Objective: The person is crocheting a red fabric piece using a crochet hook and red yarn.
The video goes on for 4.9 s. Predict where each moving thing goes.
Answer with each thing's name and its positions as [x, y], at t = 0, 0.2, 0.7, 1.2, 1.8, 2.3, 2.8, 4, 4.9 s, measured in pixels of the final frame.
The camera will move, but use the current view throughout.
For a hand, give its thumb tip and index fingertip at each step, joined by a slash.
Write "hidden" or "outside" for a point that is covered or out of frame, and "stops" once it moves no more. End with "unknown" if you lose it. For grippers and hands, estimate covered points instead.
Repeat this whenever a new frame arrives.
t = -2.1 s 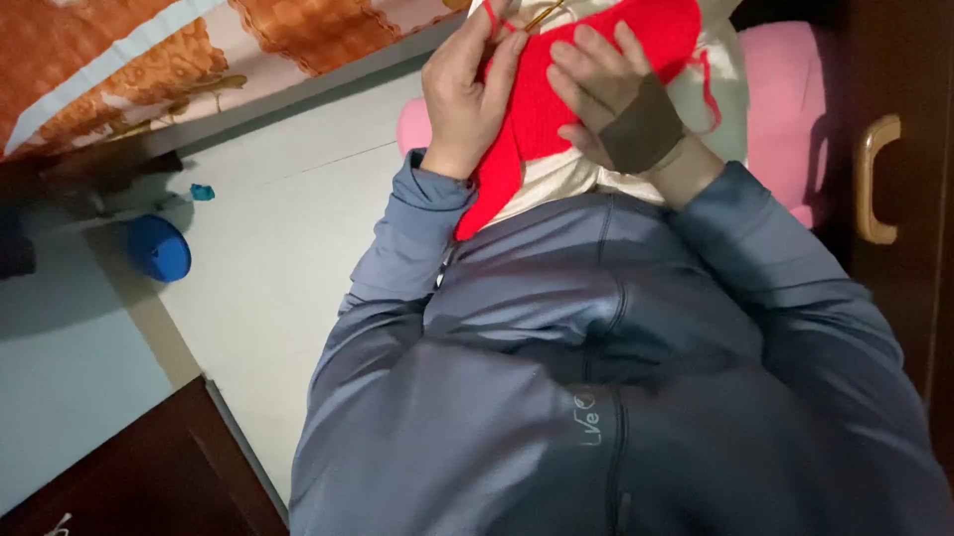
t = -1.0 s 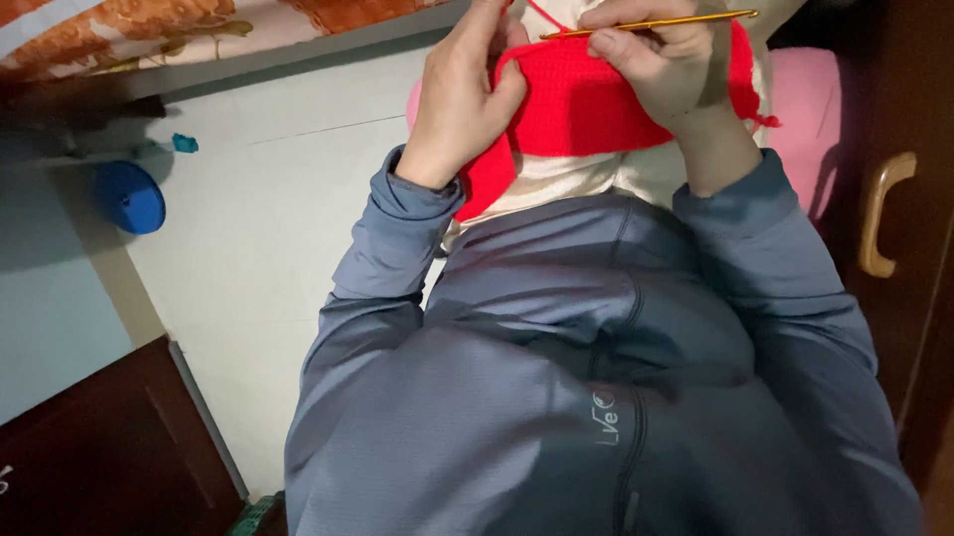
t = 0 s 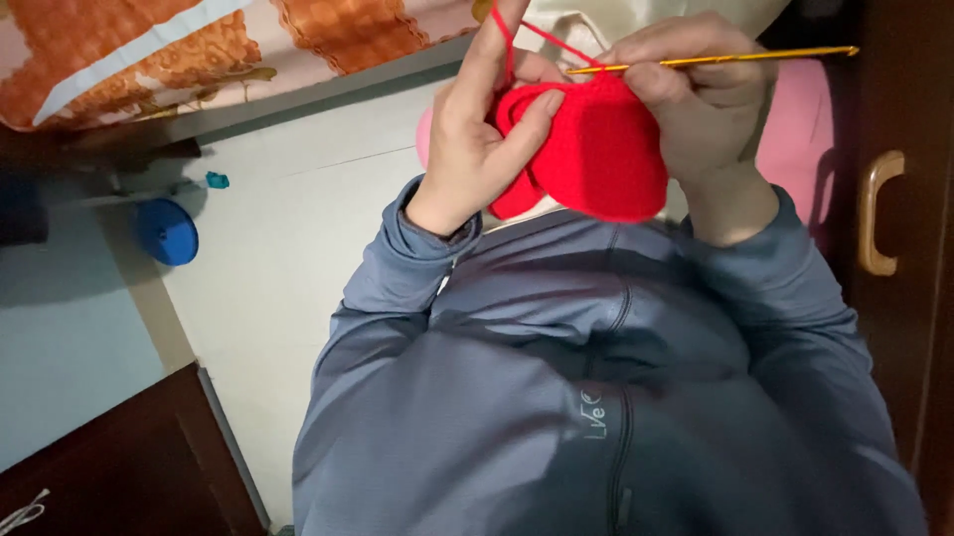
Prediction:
red crocheted fabric piece: [593, 149] [597, 159] [600, 170] [597, 164] [598, 163] [604, 167] [608, 173] [615, 175] [660, 173]
gold crochet hook: [713, 60] [740, 49] [782, 63] [788, 89] [773, 124] [753, 142] [716, 152] [804, 127] [709, 60]
left hand: [554, 91]/outside [565, 97]/outside [579, 102]/[545, 6] [570, 96]/[557, 21] [574, 86]/[532, 35] [591, 97]/[586, 19] [590, 98]/[561, 2] [603, 73]/outside [624, 106]/[631, 50]
right hand: [632, 58]/[618, 59] [661, 66]/[657, 56] [674, 90]/[668, 70] [675, 89]/[658, 80] [661, 107]/[650, 106] [642, 112]/[626, 108] [658, 115]/[639, 79] [738, 118]/[719, 104] [730, 61]/[710, 39]

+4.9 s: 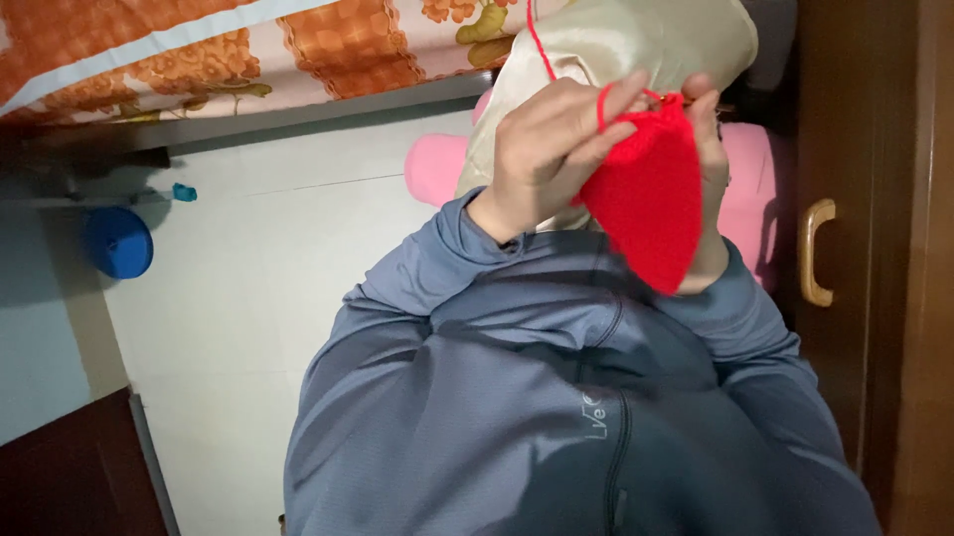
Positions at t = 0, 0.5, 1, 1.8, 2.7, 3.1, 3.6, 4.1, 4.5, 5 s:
red crocheted fabric piece: [648, 191] [603, 192] [575, 202] [617, 192] [628, 188] [633, 183] [638, 191] [619, 197] [633, 192] [637, 183]
gold crochet hook: [689, 101] [751, 152] [781, 140] [720, 131] [787, 99] [797, 147] [717, 179] [792, 192] [799, 137] [750, 111]
left hand: [624, 127]/[635, 78] [636, 135]/[640, 23] [592, 154]/[655, 57] [648, 132]/[648, 34] [620, 110]/[641, 35] [624, 108]/[642, 32] [652, 120]/[657, 34] [630, 115]/[643, 71] [619, 113]/[657, 81] [619, 98]/[640, 47]
right hand: [706, 103]/[689, 85] [681, 131]/[674, 129] [688, 128]/[680, 138] [664, 118]/[650, 119] [720, 108]/[705, 105] [715, 125]/[694, 123] [683, 126]/[684, 127] [726, 160]/[706, 167] [749, 125]/[740, 131] [708, 109]/[697, 92]

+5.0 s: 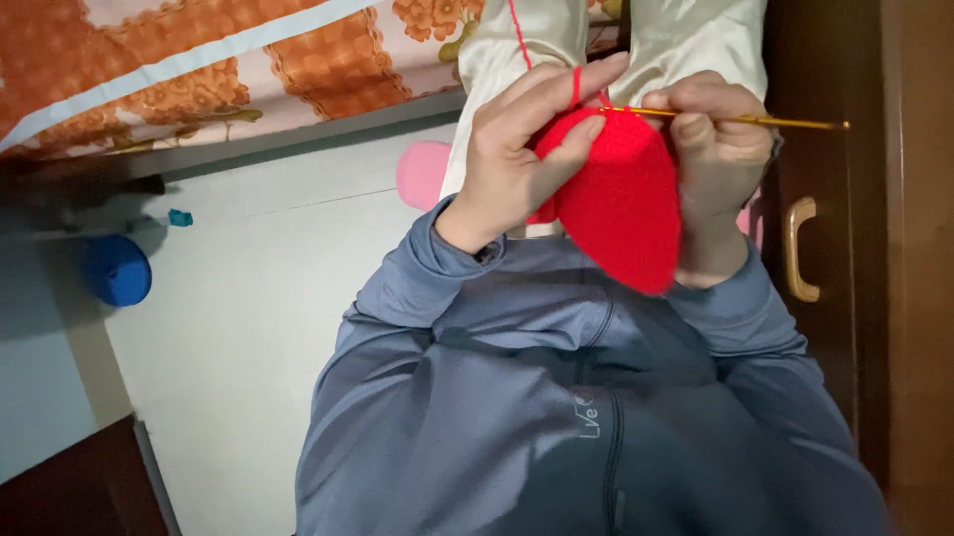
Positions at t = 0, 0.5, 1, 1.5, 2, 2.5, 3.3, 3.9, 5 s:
red crocheted fabric piece: [619, 194] [625, 175] [634, 174] [634, 172] [599, 178] [569, 196] [617, 197] [607, 164] [603, 174]
gold crochet hook: [724, 118] [736, 130] [722, 145] [731, 88] [757, 133] [756, 116] [712, 131] [695, 81] [732, 111]
left hand: [596, 113]/[613, 64] [617, 130]/[624, 71] [632, 131]/[645, 85] [619, 125]/[620, 50] [623, 117]/[619, 22] [584, 152]/[649, 75] [610, 110]/[639, 53] [575, 88]/[589, 34] [611, 111]/[633, 59]
right hand: [684, 118]/[674, 100] [674, 131]/[664, 120] [682, 114]/[687, 104] [721, 84]/[714, 65] [694, 123]/[685, 110] [692, 117]/[690, 119] [651, 137]/[622, 102] [628, 115]/[640, 82] [682, 150]/[665, 74]

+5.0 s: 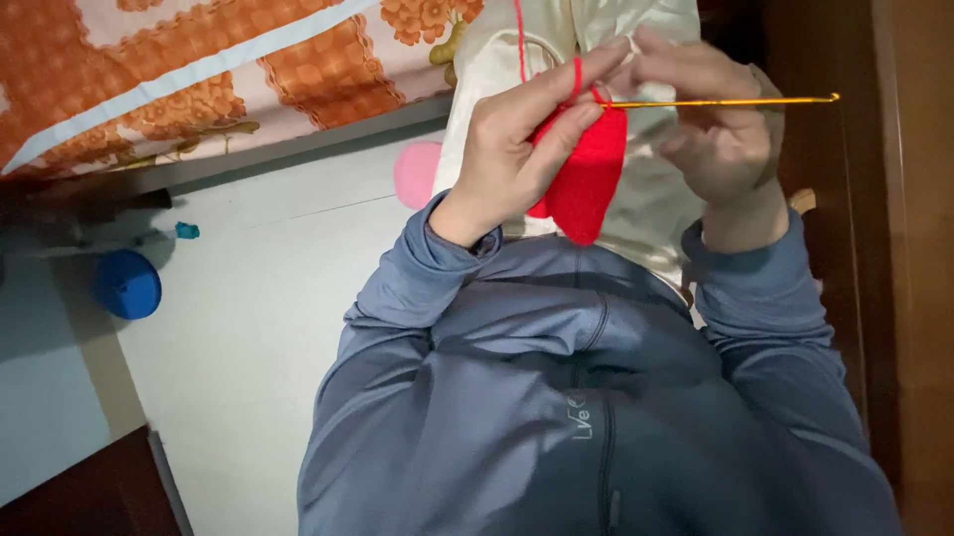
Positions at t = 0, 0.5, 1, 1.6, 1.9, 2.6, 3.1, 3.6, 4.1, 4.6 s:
red crocheted fabric piece: [586, 171] [617, 192] [647, 180] [624, 192] [616, 192] [618, 186] [615, 174] [583, 185] [591, 185] [621, 179]
gold crochet hook: [715, 101] [708, 121] [714, 93] [718, 78] [738, 70] [762, 97] [725, 156] [667, 162] [739, 165] [726, 102]
left hand: [591, 107]/[609, 52] [595, 110]/[617, 53] [583, 110]/[559, 9] [583, 118]/[553, 12] [581, 116]/[547, 15] [583, 110]/[555, 16] [576, 93]/[590, 40] [599, 108]/[585, 5] [578, 104]/[580, 9] [596, 104]/[581, 35]
right hand: [665, 143]/[645, 66] [632, 112]/[627, 104] [683, 87]/[663, 85] [693, 78]/[674, 85] [703, 76]/[689, 79] [703, 99]/[691, 89] [653, 121]/[633, 122] [648, 131]/[633, 123] [691, 147]/[681, 147] [691, 92]/[680, 86]

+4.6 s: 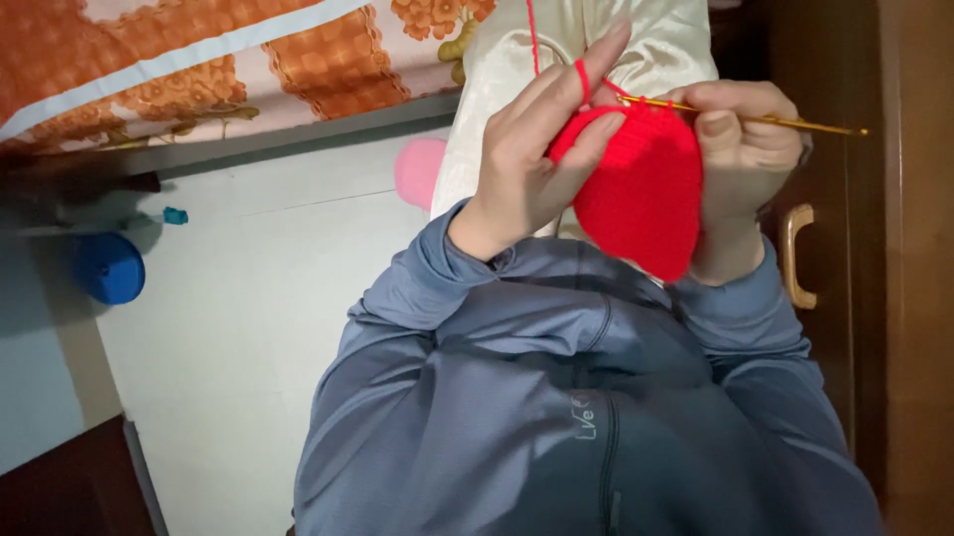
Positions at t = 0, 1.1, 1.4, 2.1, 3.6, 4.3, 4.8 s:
red crocheted fabric piece: [637, 186] [606, 180] [586, 195] [610, 170] [620, 176] [626, 174] [629, 165]
gold crochet hook: [742, 116] [752, 125] [772, 129] [738, 90] [771, 85] [788, 87] [783, 119]
left hand: [618, 110]/[611, 40] [608, 116]/[618, 19] [588, 141]/[636, 48] [617, 118]/[632, 39] [611, 112]/[617, 26] [612, 113]/[618, 30] [609, 103]/[620, 48]
right hand: [709, 104]/[697, 98] [694, 116]/[678, 105] [702, 125]/[683, 125] [703, 92]/[684, 83] [706, 92]/[701, 75] [712, 90]/[707, 77] [691, 98]/[682, 97]

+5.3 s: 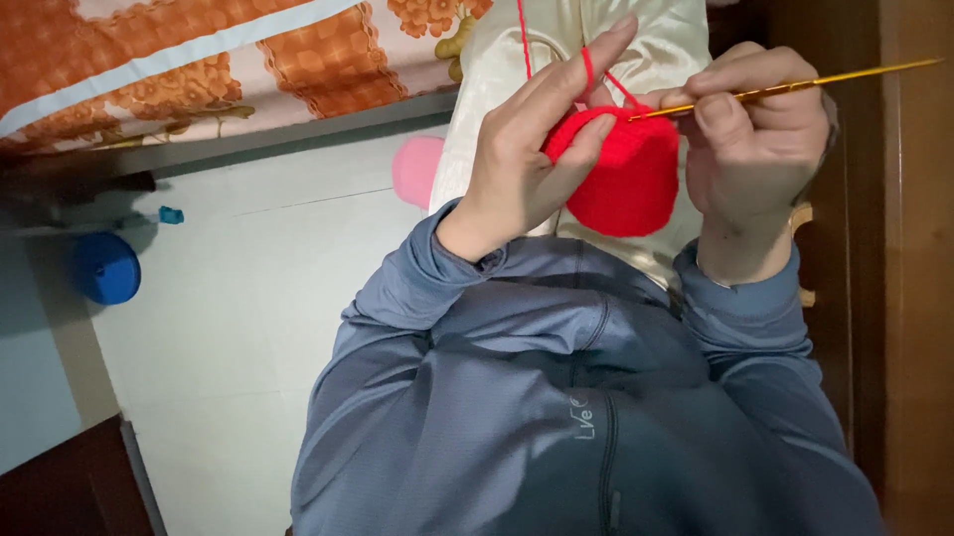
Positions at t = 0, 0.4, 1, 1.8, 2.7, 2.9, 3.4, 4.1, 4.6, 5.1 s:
red crocheted fabric piece: [623, 171] [627, 166] [622, 161] [618, 176] [635, 183] [636, 182] [611, 177] [574, 200] [611, 176] [620, 176]
gold crochet hook: [784, 89] [795, 101] [719, 188] [774, 130] [731, 94] [707, 93] [742, 139] [768, 113] [728, 112] [744, 106]
left hand: [607, 107]/[619, 35] [604, 106]/[620, 45] [622, 105]/[607, 17] [608, 102]/[619, 42] [626, 132]/[656, 109] [627, 115]/[626, 62] [636, 122]/[626, 10] [581, 147]/[648, 43] [631, 123]/[638, 20] [624, 122]/[627, 23]
right hand: [704, 90]/[701, 85] [700, 92]/[692, 86] [656, 129]/[660, 111] [729, 124]/[714, 114] [711, 85]/[704, 59] [714, 89]/[707, 64] [676, 116]/[669, 108] [715, 117]/[692, 100] [681, 111]/[668, 98] [686, 109]/[680, 92]

